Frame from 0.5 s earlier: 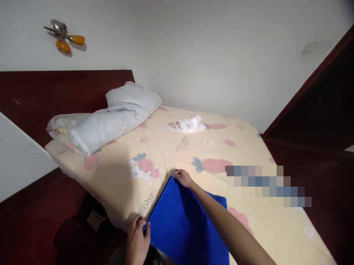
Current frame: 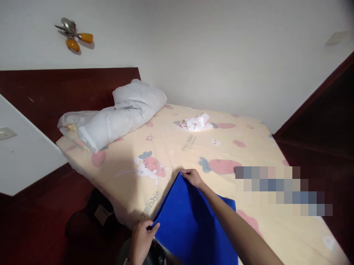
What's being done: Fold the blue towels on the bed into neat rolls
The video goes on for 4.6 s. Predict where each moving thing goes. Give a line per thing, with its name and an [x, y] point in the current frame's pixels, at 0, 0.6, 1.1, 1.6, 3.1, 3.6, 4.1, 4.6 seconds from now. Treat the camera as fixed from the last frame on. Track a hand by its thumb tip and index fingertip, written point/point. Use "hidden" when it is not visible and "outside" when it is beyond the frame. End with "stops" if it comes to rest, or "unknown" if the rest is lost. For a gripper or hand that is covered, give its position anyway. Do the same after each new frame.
bright blue towel: [194, 225] outside outside [247, 231] [249, 236] [250, 237] [250, 239] [249, 233]
left hand: [157, 223]/[156, 228] outside [281, 249]/[256, 228] [223, 177]/[222, 176] outside [209, 260]/[218, 259] [209, 250]/[209, 248] [209, 237]/[205, 236]

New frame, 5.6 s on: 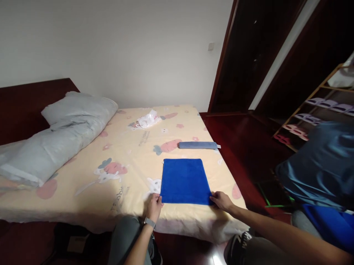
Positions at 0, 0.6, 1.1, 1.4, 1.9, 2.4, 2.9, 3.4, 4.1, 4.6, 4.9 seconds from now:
bright blue towel: [185, 180] [184, 180] [185, 179] [184, 181] [185, 180] [185, 176] [184, 176] [183, 176] [183, 176] [184, 174] [184, 173]
left hand: [161, 195]/[161, 197] [161, 194]/[162, 192] [186, 215]/[185, 196] [172, 211]/[172, 195] [160, 200]/[166, 196] [163, 189]/[162, 188] [163, 186]/[162, 184] [169, 190]/[172, 185] [166, 195]/[173, 186] [163, 185]/[165, 181] [164, 183]/[165, 179]
right hand: [210, 197]/[213, 200] [211, 196]/[208, 192] [195, 213]/[190, 197] [210, 212]/[204, 198] [215, 201]/[205, 196] [209, 191]/[209, 195] [209, 187]/[210, 192] [207, 187]/[208, 188] [209, 197]/[200, 189] [208, 185]/[204, 181] [206, 184]/[204, 181]

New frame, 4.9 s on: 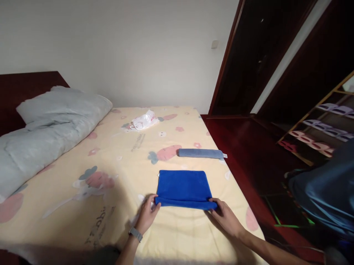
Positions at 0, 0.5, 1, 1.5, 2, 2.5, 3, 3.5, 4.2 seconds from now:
bright blue towel: [184, 190] [183, 197] [184, 192] [182, 196] [182, 195] [182, 193] [184, 197] stops
left hand: [158, 204]/[159, 198] [152, 215]/[161, 210] [158, 201]/[156, 198] [154, 204]/[156, 200] [178, 222]/[182, 206] [156, 209]/[164, 198] [158, 201]/[159, 198] [157, 198]/[158, 192] [172, 214]/[178, 202]
right hand: [211, 208]/[208, 201] [216, 216]/[209, 210] [212, 206]/[210, 200] [212, 206]/[210, 201] [202, 225]/[194, 207] [212, 208]/[205, 198] [214, 202]/[212, 197] [211, 200]/[210, 195] [203, 216]/[192, 202]

